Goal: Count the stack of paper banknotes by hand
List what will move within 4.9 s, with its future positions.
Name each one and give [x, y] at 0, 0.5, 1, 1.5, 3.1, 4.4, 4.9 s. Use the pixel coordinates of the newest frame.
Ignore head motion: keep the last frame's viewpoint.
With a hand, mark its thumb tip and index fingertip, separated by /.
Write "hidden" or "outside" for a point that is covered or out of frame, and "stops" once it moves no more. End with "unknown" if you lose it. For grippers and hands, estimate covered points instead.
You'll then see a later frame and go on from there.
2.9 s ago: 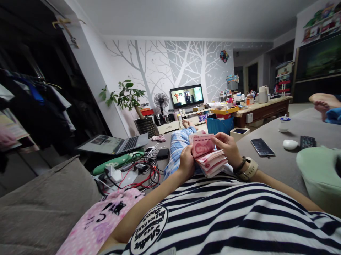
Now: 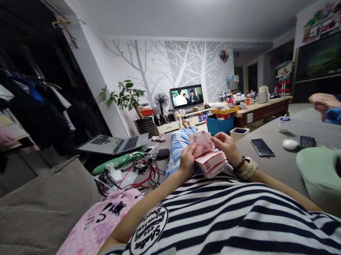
left hand: [197, 144]/[200, 144] [194, 143]/[198, 144] [193, 146]/[198, 147] [194, 146]/[198, 148] [195, 143]/[199, 145] [190, 140]/[201, 141] [185, 139]/[197, 141]
right hand: [211, 138]/[215, 142] [210, 139]/[214, 145] [210, 139]/[213, 143] [211, 140]/[212, 143] [209, 140]/[213, 144] [210, 140]/[212, 143] [211, 154]/[203, 148]

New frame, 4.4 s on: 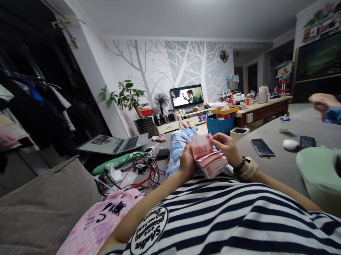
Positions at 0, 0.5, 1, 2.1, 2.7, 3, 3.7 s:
stack of pink banknotes: [208, 156] [204, 157] [203, 150] [208, 141] [204, 142] stops
left hand: [190, 140]/[201, 141] [185, 139]/[197, 141] [187, 137]/[200, 140] [198, 149]/[199, 140] [202, 152]/[205, 150] [205, 151]/[208, 153] [204, 149]/[207, 149]
right hand: [210, 140]/[212, 144] [211, 155]/[203, 148] [205, 157]/[199, 148] [209, 147]/[203, 142] [206, 148]/[204, 144] [207, 148]/[203, 141] [206, 142]/[201, 141]

